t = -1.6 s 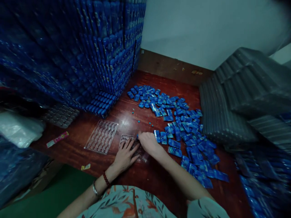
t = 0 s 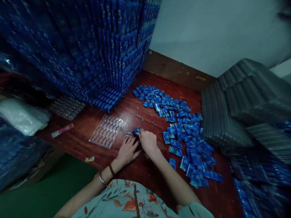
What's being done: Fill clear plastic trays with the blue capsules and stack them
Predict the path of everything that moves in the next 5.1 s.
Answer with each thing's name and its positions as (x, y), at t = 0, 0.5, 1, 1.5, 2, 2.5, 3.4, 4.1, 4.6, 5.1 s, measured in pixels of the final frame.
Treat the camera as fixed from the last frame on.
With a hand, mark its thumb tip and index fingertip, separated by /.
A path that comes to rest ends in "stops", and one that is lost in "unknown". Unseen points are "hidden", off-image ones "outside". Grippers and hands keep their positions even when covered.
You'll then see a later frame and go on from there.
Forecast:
blue capsule pack: (137, 131) (140, 133) (145, 133) stops
blue capsule pack: hidden hidden hidden hidden (167, 135) (152, 141) (154, 136) (162, 126) (155, 139) (146, 137)
blue capsule pack: hidden hidden hidden hidden hidden hidden hidden (149, 104) (130, 116) (138, 134)
left hand: (139, 150)/(138, 142) (129, 144)/(131, 137) (105, 134)/(100, 132) (105, 135)/(99, 130) (136, 154)/(138, 144) (136, 155)/(139, 144) (134, 153)/(140, 146) (148, 107)/(150, 101) (130, 118)/(129, 111) (131, 139)/(139, 135)
right hand: (137, 133)/(140, 133) (142, 127)/(144, 125) (163, 134)/(161, 132) (174, 140)/(173, 138) (162, 136)/(165, 132) (154, 140)/(153, 136) (157, 138)/(155, 135) (165, 127)/(166, 125) (158, 141)/(157, 137) (150, 141)/(144, 136)

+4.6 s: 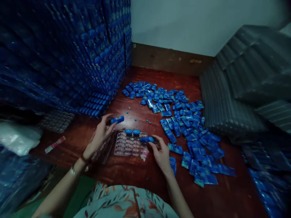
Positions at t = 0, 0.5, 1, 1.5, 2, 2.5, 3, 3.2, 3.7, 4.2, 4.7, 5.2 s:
blue capsule pack: (147, 139) (137, 139) stops
blue capsule pack: (117, 120) (129, 137) stops
blue capsule pack: hidden hidden hidden (164, 121) (164, 131) (137, 145) (136, 143) stops
blue capsule pack: hidden hidden hidden hidden (141, 110) (126, 143) (127, 140) stops
blue capsule pack: hidden hidden hidden hidden (175, 149) (175, 149) (175, 149) (175, 149) (176, 148) (150, 151) (137, 150) (134, 146)
blue capsule pack: hidden hidden hidden hidden hidden (172, 137) (172, 137) (172, 137) (173, 136) (127, 153) (126, 148) (126, 145)
left hand: (117, 122)/(116, 115) (122, 143)/(130, 137) (128, 142)/(134, 140) (148, 107)/(149, 104) (141, 108)/(144, 104) (120, 147)/(123, 143) (124, 147)/(132, 143) (127, 147)/(135, 142) (173, 136)/(171, 131) (121, 155)/(126, 150) (123, 154)/(130, 149) (136, 158)/(145, 152)
right hand: (151, 141)/(151, 136) (143, 143)/(136, 138) (139, 142)/(133, 137) (163, 124)/(164, 119) (162, 131)/(163, 127) (142, 148)/(136, 144) (135, 148)/(130, 142) (160, 150)/(159, 142) (176, 148)/(178, 147) (154, 154)/(152, 148) (137, 153)/(132, 151) (162, 155)/(160, 147)

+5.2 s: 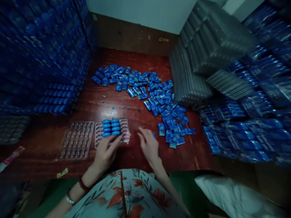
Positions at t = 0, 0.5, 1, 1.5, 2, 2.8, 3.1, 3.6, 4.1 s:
blue capsule pack: (161, 129) (158, 127) (121, 138) (114, 140) stops
blue capsule pack: (152, 142) (153, 144) (105, 142) (105, 139) stops
blue capsule pack: hidden hidden (169, 136) (169, 136) (168, 137) (166, 139) (126, 143) (114, 145) (112, 145)
blue capsule pack: hidden hidden (161, 137) (161, 137) (161, 137) (135, 160) (100, 147) (99, 144) (103, 146)
left hand: (118, 144)/(124, 136) (154, 147)/(155, 139) (97, 149)/(104, 141) (105, 147)/(112, 140) (124, 145)/(130, 137) (132, 159)/(135, 157) (92, 153)/(99, 146) (95, 150)/(104, 142) (101, 151)/(109, 144)
right hand: (142, 134)/(139, 128) (157, 130)/(160, 124) (125, 140)/(122, 136) (115, 143)/(112, 141) (163, 138)/(159, 133) (163, 139)/(164, 133) (129, 144)/(130, 138) (122, 148)/(113, 146) (112, 147)/(108, 146)

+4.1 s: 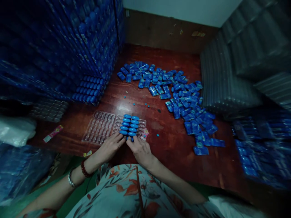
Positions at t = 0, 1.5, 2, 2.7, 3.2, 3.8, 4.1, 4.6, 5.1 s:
left hand: (122, 142)/(129, 138) (148, 108)/(148, 104) (147, 95)/(148, 89) (139, 80)/(138, 79) (143, 84)/(138, 77) (147, 83)/(143, 76) (147, 77)/(146, 72) (140, 74)/(140, 75) (134, 81)/(135, 81)
right hand: (131, 141)/(128, 139) (156, 93)/(155, 89) (160, 90)/(156, 85) (151, 81)/(148, 80) (148, 79)/(149, 76) (149, 72)/(144, 71) (150, 73)/(144, 70) (145, 75)/(142, 73) (142, 78)/(143, 76)

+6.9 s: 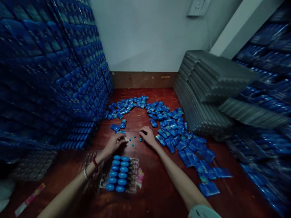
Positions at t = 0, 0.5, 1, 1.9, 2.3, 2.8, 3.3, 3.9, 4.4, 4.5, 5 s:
clear plastic tray: (120, 174) (120, 174) (120, 174) (120, 174) (120, 174) (120, 174) (120, 174) (120, 174) (122, 172) (123, 172) (131, 190)
blue capsule pack: (125, 159) (125, 159) (125, 159) (125, 159) (125, 159) (125, 159) (125, 159) (125, 159) (126, 158) (126, 158) (137, 177)
blue capsule pack: (125, 164) (125, 164) (125, 164) (125, 164) (125, 164) (125, 164) (125, 164) (125, 164) (125, 163) (126, 164) (137, 183)
blue capsule pack: (116, 163) (116, 163) (116, 163) (116, 163) (116, 163) (116, 163) (116, 163) (116, 163) (116, 163) (118, 164) (127, 180)
blue capsule pack: (124, 170) (124, 170) (124, 170) (124, 170) (124, 170) (124, 170) (124, 170) (124, 170) (125, 169) (126, 169) (135, 189)
blue capsule pack: (115, 168) (115, 168) (115, 168) (115, 168) (115, 168) (115, 168) (115, 168) (115, 168) (115, 169) (117, 170) (125, 187)
blue capsule pack: (123, 176) (123, 176) (123, 176) (123, 176) (123, 176) (123, 176) (123, 176) (123, 176) (124, 174) (126, 175) (134, 197)
blue capsule pack: (113, 174) (113, 174) (113, 174) (113, 174) (113, 174) (113, 174) (113, 174) (113, 174) (114, 175) (117, 176) (123, 194)
blue capsule pack: (122, 182) (122, 182) (122, 182) (122, 182) (122, 182) (122, 182) (122, 182) (122, 182) (124, 181) (126, 182) (134, 208)
blue capsule pack: (112, 180) (112, 180) (112, 180) (112, 180) (112, 180) (112, 180) (112, 180) (112, 180) (114, 183) (117, 183) (118, 199)
blue capsule pack: (120, 189) (120, 189) (120, 189) (120, 189) (120, 189) (120, 189) (120, 189) (120, 189) (123, 188) (126, 189) (132, 214)
blue capsule pack: (110, 187) (110, 187) (110, 187) (110, 187) (110, 187) (110, 187) (110, 187) (110, 187) (115, 191) (116, 192) (115, 209)
small teal beads: (140, 139) (139, 140) (129, 142) (151, 155) (174, 188) outside outside hidden hidden hidden hidden
left hand: (124, 137)/(125, 134) (134, 139)/(136, 136) (128, 148)/(130, 138) (151, 161)/(152, 155) (173, 200)/(175, 181) outside (178, 200)/(180, 190) outside unknown
right hand: (141, 130)/(139, 131) (140, 132)/(136, 130) (131, 144)/(129, 140) (153, 154)/(151, 152) (180, 191)/(176, 183) outside outside outside (133, 164)/(132, 152) (136, 160)/(134, 151) (219, 159)/(214, 152)

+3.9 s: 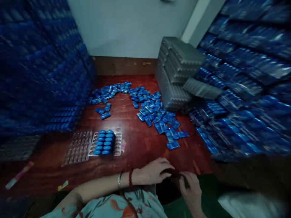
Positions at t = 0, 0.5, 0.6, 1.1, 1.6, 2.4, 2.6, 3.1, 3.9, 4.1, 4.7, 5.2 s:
clear plastic tray: (105, 143) (108, 144) (109, 144) (116, 155) stops
blue capsule pack: (110, 132) (110, 133) (110, 133) (119, 143) stops
blue capsule pack: (109, 136) (110, 136) (110, 137) (119, 148) stops
blue capsule pack: (101, 136) (102, 137) (103, 137) (111, 147) stops
blue capsule pack: (109, 139) (109, 140) (110, 140) (117, 151) stops
blue capsule pack: (100, 139) (101, 141) (102, 141) (109, 151) stops
blue capsule pack: (108, 144) (109, 144) (111, 144) (117, 156) stops
blue capsule pack: (100, 144) (100, 145) (102, 145) (108, 156) stops
blue capsule pack: (107, 148) (109, 148) (111, 148) (117, 162) stops
blue capsule pack: (99, 148) (100, 149) (102, 149) (103, 155) stops
blue capsule pack: (105, 152) (108, 153) (110, 153) (115, 166) stops
blue capsule pack: (97, 153) (100, 152) (101, 152) (99, 159) stops
blue capsule pack: hidden hidden hidden hidden hidden hidden hidden hidden (108, 131) (108, 131) (101, 131) (98, 150)
blue capsule pack: hidden hidden hidden hidden hidden hidden hidden hidden (115, 126) (115, 124) (128, 130) (129, 143)
right hand: (180, 176)/(178, 173) (116, 136)/(116, 128) (118, 133)/(117, 126) (180, 124)/(179, 121) (132, 113)/(132, 109) (139, 92)/(141, 90) (129, 99)/(129, 95) (115, 120)/(113, 116) (119, 122)/(118, 121) (115, 126)/(113, 120) (128, 128)/(130, 124) (127, 143)/(129, 138)

